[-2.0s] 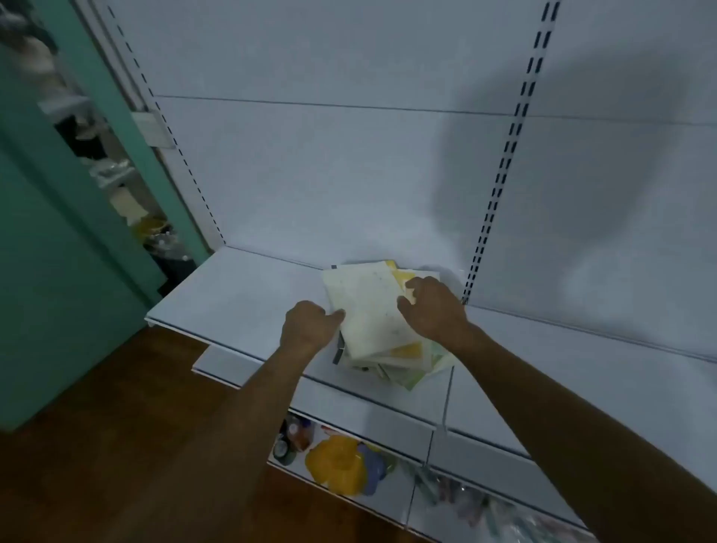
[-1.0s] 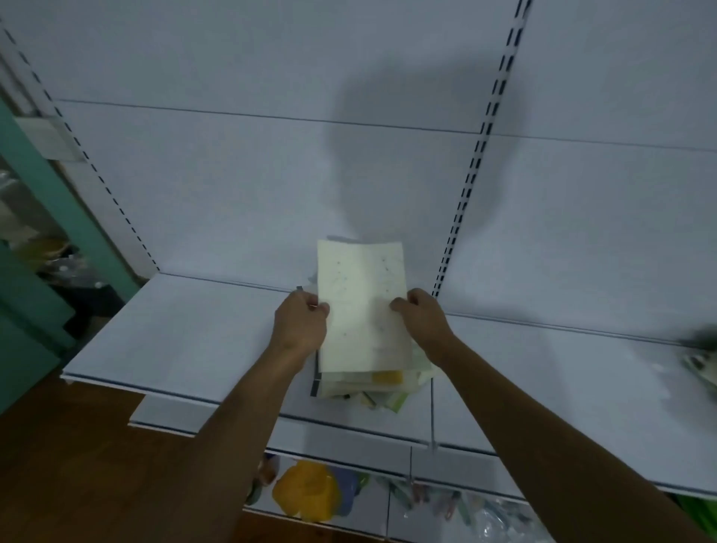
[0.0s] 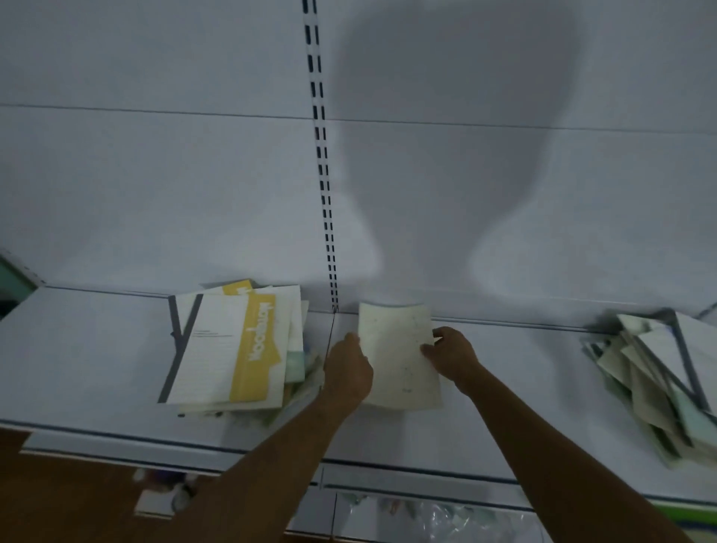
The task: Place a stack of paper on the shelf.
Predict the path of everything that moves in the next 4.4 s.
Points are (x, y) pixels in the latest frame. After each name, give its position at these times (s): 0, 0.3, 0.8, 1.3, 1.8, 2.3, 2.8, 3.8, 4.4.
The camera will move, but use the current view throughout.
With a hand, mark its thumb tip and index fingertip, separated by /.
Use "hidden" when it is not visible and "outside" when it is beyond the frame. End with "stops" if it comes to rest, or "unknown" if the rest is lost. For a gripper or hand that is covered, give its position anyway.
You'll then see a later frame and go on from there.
cream speckled notebook: (398, 356) (386, 357) (373, 358) (360, 365) stops
white notebook with yellow stripe: (226, 349) (226, 349) (226, 349) (226, 349) (227, 353) (228, 332) (362, 331) (454, 366) (445, 362)
left hand: (361, 355)/(356, 341) (359, 364)/(355, 360) (358, 369)/(348, 361) (315, 312)/(306, 307) (210, 338)/(169, 329) (202, 316)/(196, 327) (335, 323)/(321, 313) (420, 381)/(419, 364) (424, 396)/(405, 360)
right hand: (423, 346)/(426, 338) (412, 360)/(416, 354) (396, 359)/(408, 336) (349, 317)/(354, 317) (248, 325)/(268, 340) (254, 313)/(266, 319) (390, 322)/(387, 315) (476, 360)/(477, 347) (470, 360)/(471, 353)

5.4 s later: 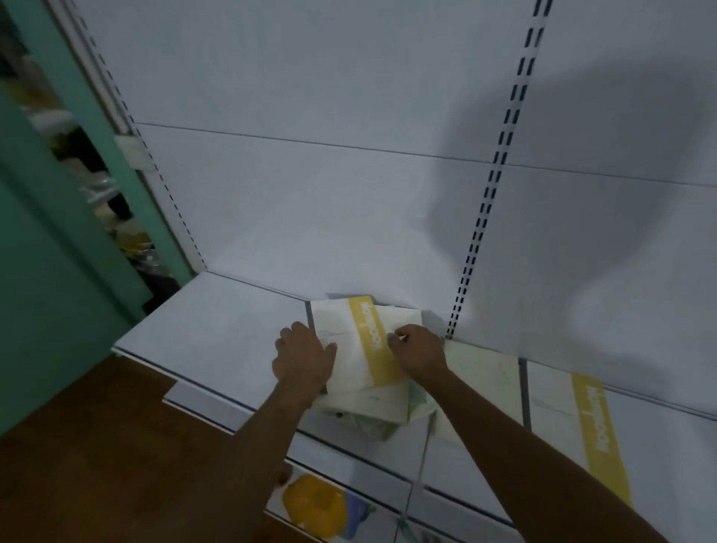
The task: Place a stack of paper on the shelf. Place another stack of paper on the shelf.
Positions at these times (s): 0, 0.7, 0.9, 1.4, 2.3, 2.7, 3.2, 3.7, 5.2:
white notebook with yellow stripe: (353, 344) (396, 322) (469, 347) (613, 428) (572, 426) (579, 426) stops
cream speckled notebook: (381, 397) (381, 397) (381, 397) (381, 397) (381, 397) (370, 364) (370, 367) (417, 362) (528, 401)
left hand: (333, 341)/(301, 332) (366, 320)/(357, 312) (440, 342)/(426, 328) (577, 434)/(576, 408) (537, 408)/(528, 401) (396, 350)/(380, 336) (350, 360)/(325, 348) (368, 342)/(371, 357) (486, 425)/(460, 397)
right hand: (390, 332)/(396, 330) (428, 321)/(423, 324) (508, 346)/(505, 349) (665, 438)/(667, 432) (593, 420)/(605, 404) (430, 351)/(430, 350) (401, 352)/(405, 355) (443, 346)/(447, 345) (516, 413)/(518, 402)

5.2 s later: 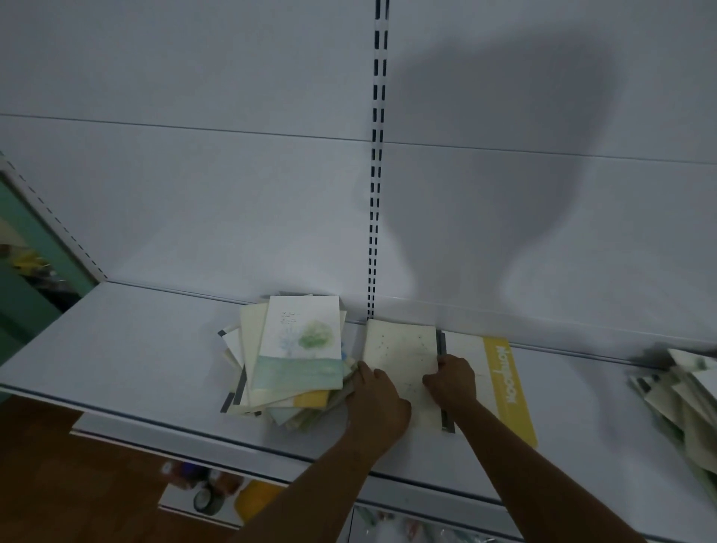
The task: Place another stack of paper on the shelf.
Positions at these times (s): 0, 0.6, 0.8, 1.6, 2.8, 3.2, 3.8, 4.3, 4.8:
white notebook with green watercolor: (301, 343) (301, 343) (309, 341) (420, 352) (556, 397) (550, 398) (563, 401) stops
plain cream notebook: (252, 353) (252, 353) (252, 353) (252, 353) (252, 353) (252, 353) (275, 352) (262, 351) (361, 348)
left hand: (401, 398)/(379, 375) (317, 335)/(306, 328) (286, 346)/(252, 342) (427, 375)/(382, 342) (568, 424)/(544, 401) (515, 396)/(513, 397) (305, 343)/(294, 338) (270, 358)/(238, 353) (340, 351)/(321, 340)
right hand: (429, 381)/(432, 371) (408, 354)/(423, 342) (366, 338)/(366, 343) (446, 350)/(456, 351) (602, 409)/(611, 410) (591, 403)/(610, 398) (347, 332)/(347, 336) (308, 341)/(327, 338) (391, 334)/(399, 340)

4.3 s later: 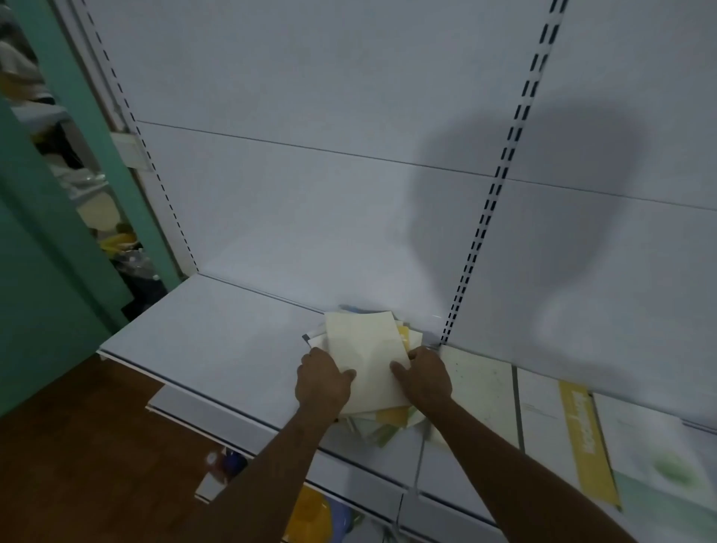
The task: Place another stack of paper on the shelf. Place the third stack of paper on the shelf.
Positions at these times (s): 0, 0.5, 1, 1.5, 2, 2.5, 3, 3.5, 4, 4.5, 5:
plain cream notebook: (367, 360) (454, 372) (491, 401) (489, 400) (515, 423) stops
white notebook with yellow stripe: hidden (361, 369) (361, 369) (361, 369) (375, 371) (375, 369) (488, 387) (575, 435) (564, 432) stops
left hand: (358, 368)/(326, 358) (429, 372)/(410, 358) (468, 399)/(456, 384) (482, 404)/(465, 389) (366, 358)/(336, 345) (362, 369)/(331, 354) (465, 387)/(447, 370) (543, 431)/(530, 411) (548, 436)/(532, 416) (454, 370)/(446, 366) (353, 378)/(317, 366)
right hand: (392, 357)/(407, 358) (477, 364)/(484, 371) (511, 405)/(519, 395) (501, 410)/(518, 398) (402, 362)/(417, 368) (391, 370)/(411, 359) (514, 385)/(530, 382) (606, 444)/(622, 439) (597, 446)/(607, 445) (480, 375)/(477, 368) (383, 359)/(406, 350)

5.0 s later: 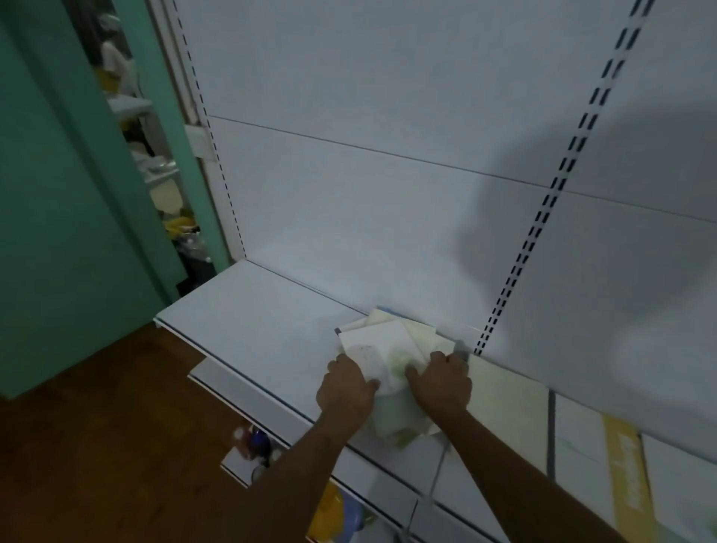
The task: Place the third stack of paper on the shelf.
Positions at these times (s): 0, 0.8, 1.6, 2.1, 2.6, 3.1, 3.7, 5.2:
white notebook with green watercolor: (387, 373) (536, 407) outside outside (715, 525) stops
cream speckled notebook: hidden (396, 367) (396, 367) (396, 367) (396, 367) (404, 372) (393, 367) (525, 424)
left hand: (378, 377)/(345, 360) (516, 397)/(501, 382) outside/(707, 494) outside/(696, 486) (666, 487)/(657, 472) (413, 363)/(404, 348) (375, 361)/(355, 350) (494, 423)/(481, 404)
right hand: (411, 362)/(436, 357) (577, 406)/(586, 411) outside outside outside (453, 374)/(459, 378) (421, 377)/(442, 376) (529, 447)/(546, 429)

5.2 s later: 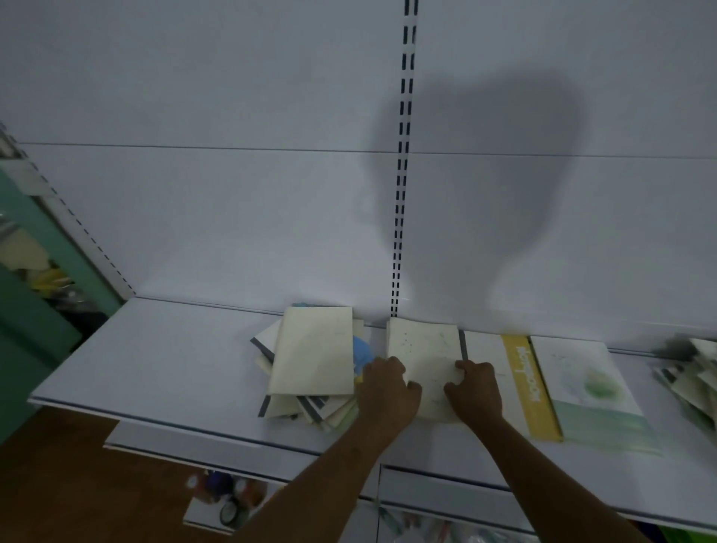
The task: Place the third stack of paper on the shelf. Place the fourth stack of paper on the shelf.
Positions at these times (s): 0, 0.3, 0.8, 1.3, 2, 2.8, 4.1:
cream speckled notebook: (426, 368) (408, 363) (408, 363) (408, 363) hidden hidden hidden
plain cream notebook: (315, 350) (315, 348) (309, 356) (390, 328) (428, 371) stops
white notebook with blue stripe: (361, 355) (361, 355) (361, 355) (361, 355) (361, 355) (312, 349) (299, 335)
left hand: (413, 376)/(400, 363) (315, 358)/(296, 348) (294, 379)/(273, 370) (360, 352)/(349, 340) (417, 382)/(391, 369) (319, 374)/(283, 366) (260, 367)/(261, 359)
right hand: (449, 384)/(459, 364) (377, 351)/(381, 345) (336, 355)/(343, 355) (414, 343)/(418, 341) (456, 382)/(468, 366) (367, 351)/(378, 334) (322, 349)/(336, 352)

